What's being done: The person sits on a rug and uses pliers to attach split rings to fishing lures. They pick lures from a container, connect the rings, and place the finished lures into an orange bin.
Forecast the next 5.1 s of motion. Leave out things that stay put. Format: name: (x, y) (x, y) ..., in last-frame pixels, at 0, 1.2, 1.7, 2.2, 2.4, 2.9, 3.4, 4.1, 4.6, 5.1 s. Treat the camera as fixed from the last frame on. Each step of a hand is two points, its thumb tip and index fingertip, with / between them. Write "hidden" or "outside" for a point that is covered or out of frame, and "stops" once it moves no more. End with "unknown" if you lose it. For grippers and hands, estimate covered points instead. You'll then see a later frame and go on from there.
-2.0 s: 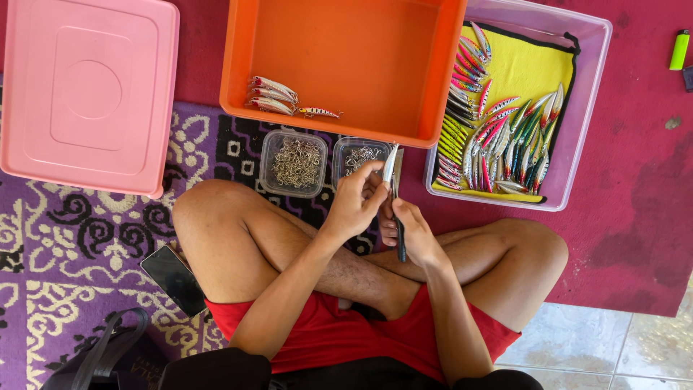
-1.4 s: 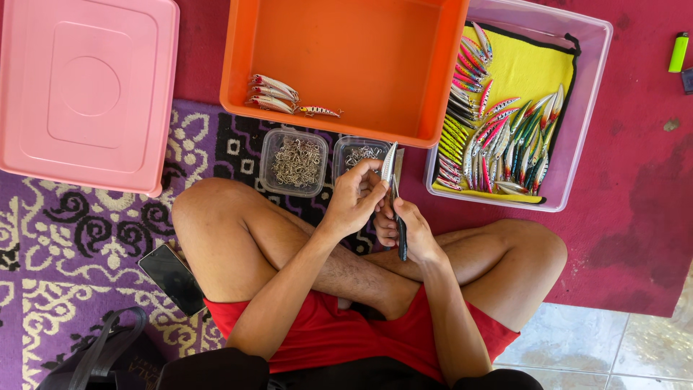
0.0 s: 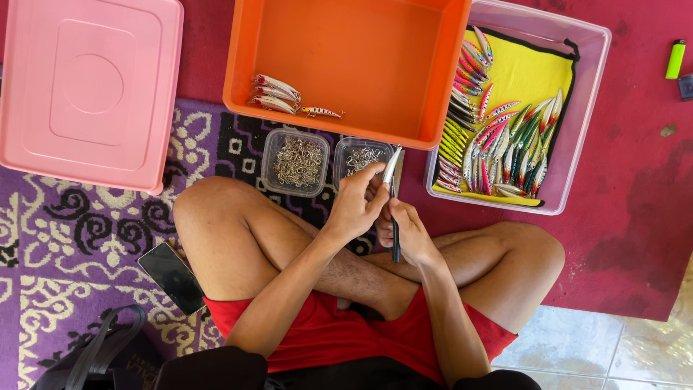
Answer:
black-handled pliers: (395, 217) (398, 210) (392, 216) (397, 202) (393, 203) (393, 204) (385, 196) (398, 197) (402, 194) (429, 194)
white and silver fishing lure: (392, 168) (381, 162) (379, 164) (373, 154) (369, 152) (375, 156) (375, 157) (274, 72) (272, 86) (283, 87)
left hand: (386, 186)/(390, 168) (383, 181)/(388, 164) (380, 185)/(386, 170) (379, 175)/(384, 160) (373, 171)/(379, 158) (375, 176)/(381, 161) (378, 179)/(383, 165) (264, 84)/(271, 75) (260, 80)/(267, 86) (291, 92)/(288, 79)
right hand: (392, 196)/(385, 217) (396, 191)/(389, 211) (388, 191)/(386, 216) (394, 209)/(375, 194) (395, 197)/(372, 197) (393, 195)/(373, 206) (385, 194)/(374, 220) (394, 201)/(381, 199) (397, 196)/(385, 192) (407, 205)/(411, 188)

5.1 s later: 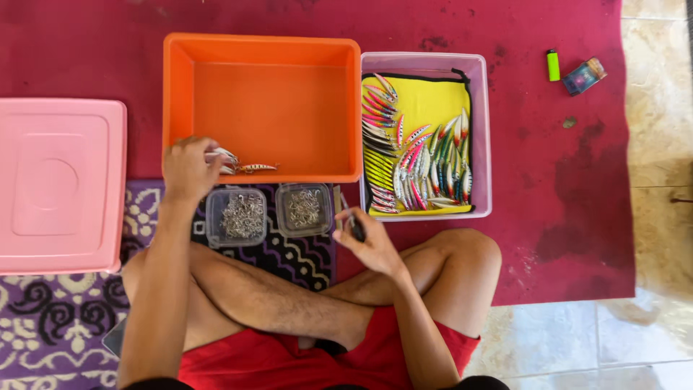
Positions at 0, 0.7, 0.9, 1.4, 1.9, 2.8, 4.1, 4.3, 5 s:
black-handled pliers: (353, 221) (443, 170) (448, 169) (337, 213) (330, 205) (331, 206) (329, 209) (334, 215) (353, 250)
red-headed silver fishing lure: hidden hidden hidden (280, 217) (258, 220) hidden hidden hidden (303, 232)
left hand: (222, 157)/(217, 148) (315, 226)/(315, 218) (317, 225)/(318, 218) (282, 209)/(298, 207) (239, 198)/(272, 194) (251, 200)/(277, 201) (254, 200)/(278, 204) (253, 198)/(278, 205) (317, 232)/(316, 207)
right hand: (335, 234)/(337, 219) (435, 181)/(444, 168) (436, 174)/(446, 166) (315, 225)/(321, 213) (310, 213)/(318, 207) (317, 212)/(333, 212) (325, 217)/(335, 210) (325, 220)/(339, 215) (348, 247)/(338, 253)

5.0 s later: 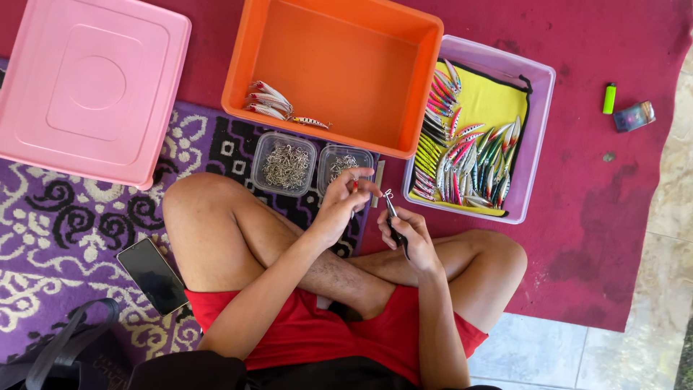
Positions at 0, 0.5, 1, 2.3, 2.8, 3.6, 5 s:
black-handled pliers: (395, 222) (391, 220) (405, 203) (415, 207) (400, 216) (406, 226) (407, 227)
small metal split ring: (388, 194) (377, 195) (375, 199) (390, 205) (387, 208) stops
left hand: (369, 196)/(372, 171) (374, 196)/(366, 169) (373, 198)/(364, 179) (386, 210)/(382, 182) (386, 209)/(388, 183) (386, 215)/(384, 180) (383, 213)/(376, 174)
right hand: (393, 218)/(379, 223) (381, 214)/(375, 225) (384, 208)/(391, 201) (394, 204)/(402, 201) (386, 209)/(388, 205) (389, 209)/(394, 215) (389, 208)/(395, 219)

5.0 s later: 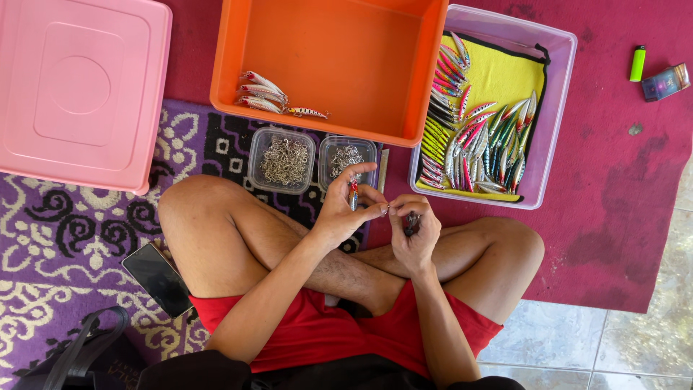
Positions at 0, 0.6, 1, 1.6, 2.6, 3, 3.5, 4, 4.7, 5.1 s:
black-handled pliers: (412, 223) (415, 223) (409, 221) (410, 215) (403, 223) (401, 214) (374, 224) (378, 224) stops
small metal split ring: (387, 207) (390, 205) (386, 204) (383, 202) (383, 203) (377, 195) stops
left hand: (387, 208)/(377, 166) (388, 208)/(378, 169) (386, 204)/(372, 164) (381, 203)/(364, 162) (380, 205)/(369, 170) (375, 196)/(363, 166) (379, 195)/(362, 161) (381, 199)/(367, 164) (377, 199)/(374, 169) (381, 202)/(376, 169)
right hand: (392, 204)/(399, 216) (395, 203)/(404, 219) (388, 201)/(396, 212) (389, 202)/(398, 209) (387, 201)/(391, 215) (404, 215)/(384, 215) (383, 214)/(360, 226) (386, 213)/(364, 227) (387, 218)/(362, 230) (386, 219)/(363, 231)

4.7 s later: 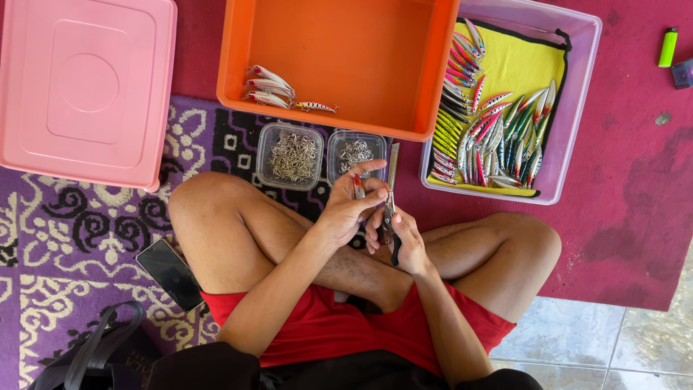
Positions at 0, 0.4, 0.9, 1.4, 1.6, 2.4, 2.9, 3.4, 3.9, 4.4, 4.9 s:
black-handled pliers: (390, 222) (389, 223) (389, 222) (388, 221) (388, 220) (395, 215) (408, 207) (400, 209) (393, 210) stops
red-headed silver fishing lure: (358, 186) (358, 186) (357, 186) (356, 185) (356, 186) (354, 190) (373, 184) (380, 182) stops
small metal split ring: (390, 191) (390, 192) (390, 191) (390, 190) (390, 189) (400, 183) (414, 169) (403, 174) (393, 176) stops
left hand: (388, 194)/(384, 163) (392, 197)/(387, 163) (391, 194)/(385, 162) (391, 194)/(385, 162) (392, 195)/(385, 162) (359, 179)/(368, 161) (385, 186)/(395, 173) (383, 195)/(377, 154) (383, 188)/(389, 173) (389, 192)/(396, 175) (389, 191)/(394, 174)
right hand: (398, 214)/(373, 226) (397, 215)/(373, 226) (396, 214)/(373, 225) (396, 213)/(374, 225) (395, 213)/(373, 224) (405, 204)/(382, 216) (417, 192)/(396, 205) (410, 197)/(387, 211) (394, 196)/(375, 214) stops

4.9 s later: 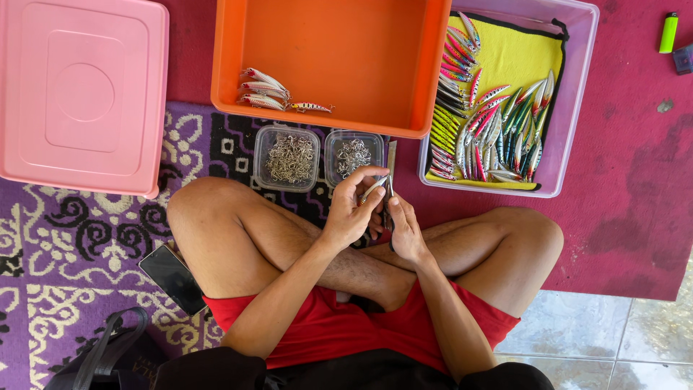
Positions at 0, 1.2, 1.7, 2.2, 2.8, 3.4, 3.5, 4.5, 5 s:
red-headed silver fishing lure: (375, 186) (366, 191) (364, 191) (364, 191) (364, 190) (362, 188) (361, 188) (362, 188) (344, 178)
left hand: (384, 190)/(389, 173) (375, 186)/(377, 170) (378, 182)/(389, 175) (375, 184)/(372, 180) (375, 182)/(371, 183) (380, 180)/(376, 181) (373, 179)/(370, 180) (375, 181)/(374, 181) (355, 171)/(361, 158)
right hand: (390, 195)/(371, 214) (390, 199)/(387, 210) (392, 194)/(379, 213) (386, 199)/(387, 211) (388, 196)/(384, 213) (389, 191)/(379, 211) (391, 191)/(381, 211) (388, 193)/(377, 211) (377, 201)/(379, 218)

